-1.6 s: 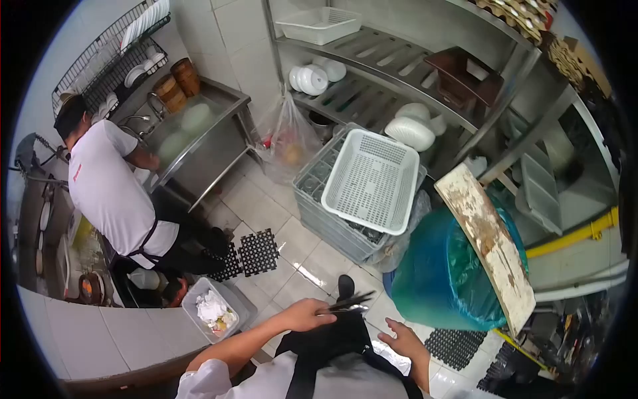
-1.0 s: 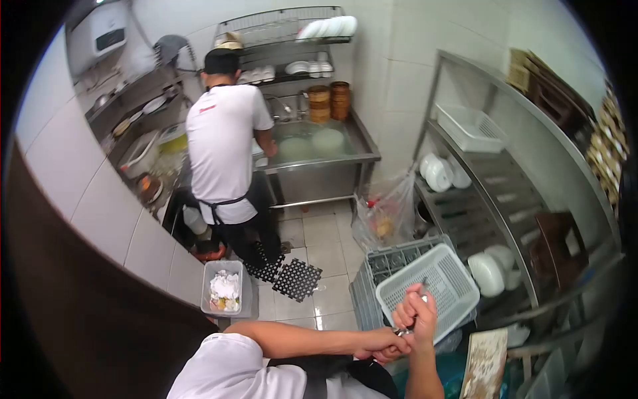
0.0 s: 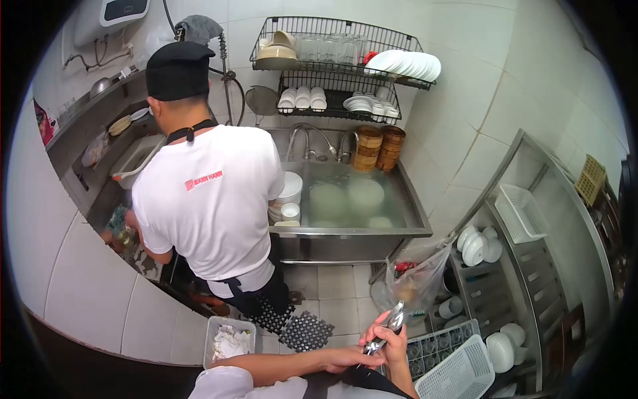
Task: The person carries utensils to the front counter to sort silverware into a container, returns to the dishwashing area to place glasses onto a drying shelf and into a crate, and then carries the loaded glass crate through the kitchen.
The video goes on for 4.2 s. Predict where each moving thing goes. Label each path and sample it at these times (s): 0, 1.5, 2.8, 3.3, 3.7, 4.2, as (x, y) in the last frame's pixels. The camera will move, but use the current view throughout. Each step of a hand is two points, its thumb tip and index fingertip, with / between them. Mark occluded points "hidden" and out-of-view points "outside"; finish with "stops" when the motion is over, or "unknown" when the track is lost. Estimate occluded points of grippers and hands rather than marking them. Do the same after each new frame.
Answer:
bunch of metal spoons and forks: (387, 329) (373, 202) (381, 316) outside outside hidden
small white plate: hidden hidden (397, 342) outside outside hidden
left hand: (382, 360)/(377, 367) (385, 211)/(385, 222) (376, 333)/(360, 335) outside outside unknown
right hand: (378, 328)/(379, 321) (368, 91)/(366, 92) (394, 356)/(393, 355) outside outside unknown

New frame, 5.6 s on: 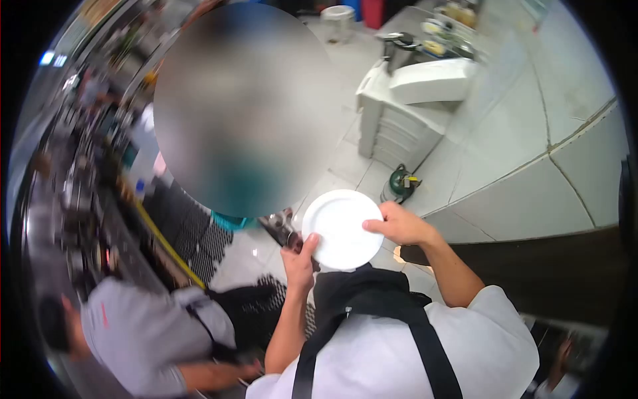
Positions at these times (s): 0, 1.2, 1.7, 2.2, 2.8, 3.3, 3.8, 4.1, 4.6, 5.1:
bunch of metal spoons and forks: (284, 231) (413, 240) (467, 372) (449, 349) (472, 387) (485, 389) outside outside outside outside
small white plate: (342, 229) (384, 288) (434, 389) (431, 352) (467, 381) (479, 387) outside outside outside (473, 397)
left hand: (314, 235)/(313, 236) (395, 270)/(403, 259) (445, 382)/(452, 376) (436, 348)/(437, 342) (474, 381)/(477, 374) (480, 387)/(483, 382) outside outside outside (474, 398)/(477, 397)
right hand: (366, 226)/(364, 230) (400, 303)/(387, 303) outside outside outside outside outside outside outside outside

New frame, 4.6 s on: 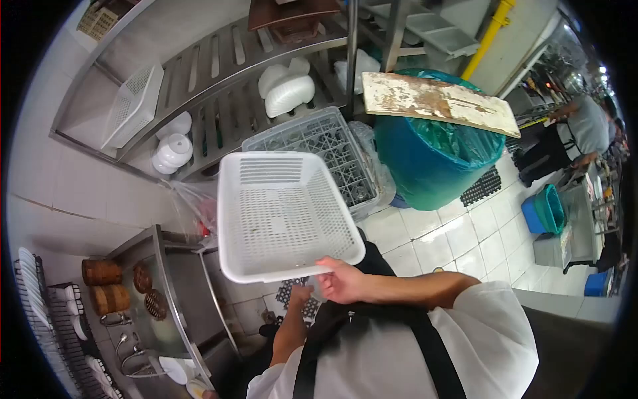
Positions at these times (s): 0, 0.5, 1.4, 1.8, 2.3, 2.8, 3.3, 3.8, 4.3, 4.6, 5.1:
bunch of metal spoons and forks: (335, 283) (342, 279) (384, 273) (362, 276) (333, 279) (286, 296) (330, 265) (443, 255) (526, 232) (537, 204) (557, 234)
small white plate: (346, 287) (349, 292) (389, 286) (396, 284) (342, 291) (302, 304) (326, 283) (444, 271) (529, 249) (540, 220) (550, 257)
white perforated plastic basket: (284, 215) (394, 240) (503, 188) (447, 202) (232, 134) (131, 89) (131, 89) hidden hidden hidden hidden
left hand: (312, 284)/(310, 289) (345, 291)/(338, 295) (387, 289)/(377, 293) (394, 286)/(384, 282) (337, 293)/(328, 292) (293, 303)/(289, 306) (322, 278)/(313, 274) (433, 258)/(426, 250) (521, 243)/(519, 240) (535, 214)/(533, 213) (557, 238)/(549, 236)
right hand: (317, 262)/(320, 270) (400, 299)/(394, 306) (503, 253)/(498, 255) (471, 273)/(465, 272) (298, 187)/(300, 191) (210, 356)/(186, 354) (465, 240)/(475, 227) (467, 304)/(466, 300) (533, 257)/(531, 252) (540, 226)/(540, 225) (548, 255)/(548, 259)

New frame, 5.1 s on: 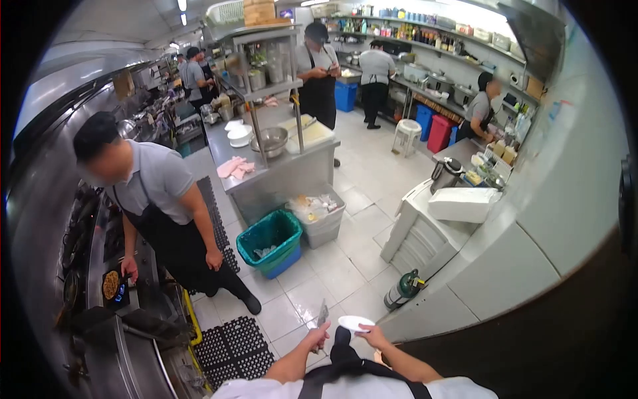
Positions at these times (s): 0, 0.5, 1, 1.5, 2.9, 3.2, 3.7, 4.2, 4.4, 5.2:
bunch of metal spoons and forks: (322, 318) (329, 264) (346, 194) (368, 184) hidden (341, 101) (326, 78) (325, 70) (313, 63) (307, 54)
small white plate: (356, 323) (360, 241) (377, 151) (403, 169) hidden (357, 93) (335, 72) (331, 69) (320, 62) (311, 54)
left hand: (329, 323)/(327, 339) (330, 273)/(325, 281) (342, 200)/(338, 204) (365, 185)/(359, 187) unknown
right hand: (355, 334)/(359, 325) (362, 254)/(362, 241) (379, 163)/(379, 150) (400, 172)/(404, 170) unknown

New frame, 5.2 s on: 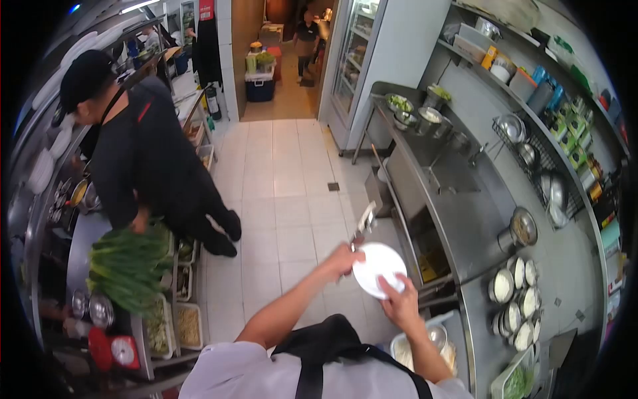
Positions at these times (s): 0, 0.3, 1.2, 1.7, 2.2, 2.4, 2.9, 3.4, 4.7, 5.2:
bunch of metal spoons and forks: (361, 230) (364, 213) (275, 120) (277, 104) (280, 93) (273, 89) (269, 88) (273, 68) (312, 46) (298, 33)
small white plate: (379, 270) (380, 237) (326, 127) (304, 81) (290, 52) (293, 64) (299, 61) (303, 59) (319, 44) (305, 33)
left hand: (364, 258)/(364, 255) (366, 228)/(364, 234) (279, 123)/(277, 131) unknown
right hand: (381, 297)/(381, 279) (372, 253)/(379, 239) (326, 126)/(333, 131) unknown

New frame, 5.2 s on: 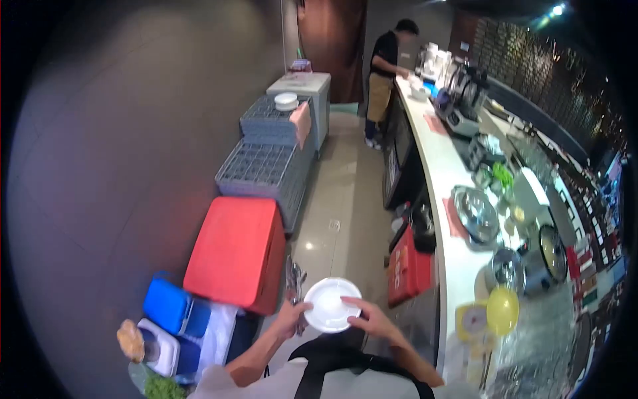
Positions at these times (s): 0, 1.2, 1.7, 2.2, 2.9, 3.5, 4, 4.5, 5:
bunch of metal spoons and forks: (296, 286) (329, 111) (356, 99) (362, 79) (403, 68) (459, 77) (468, 84) (468, 84) (457, 68)
small white plate: (332, 304) (348, 107) (361, 101) (377, 80) (406, 72) (439, 80) (455, 85) (462, 89) hidden
small stack of white bowls: hidden hidden (469, 95) (469, 95) (469, 95) (469, 95) (468, 90) (467, 86) (457, 72)
left hand: (312, 305)/(312, 307) (333, 114)/(333, 119) (353, 99)/(350, 104) (363, 82)/(362, 84) (399, 68)/(398, 71) (453, 78)/(456, 80) (462, 84)/(463, 84) (463, 83)/(464, 84) (454, 71)/(455, 73)
right hand: (350, 325)/(345, 303) (355, 108)/(352, 105) (367, 101)/(368, 102) (382, 82)/(382, 82) (408, 72)/(412, 74) (438, 80)/(442, 83) (455, 85)/(458, 89) (457, 87)/(461, 92) (430, 80)/(429, 81)

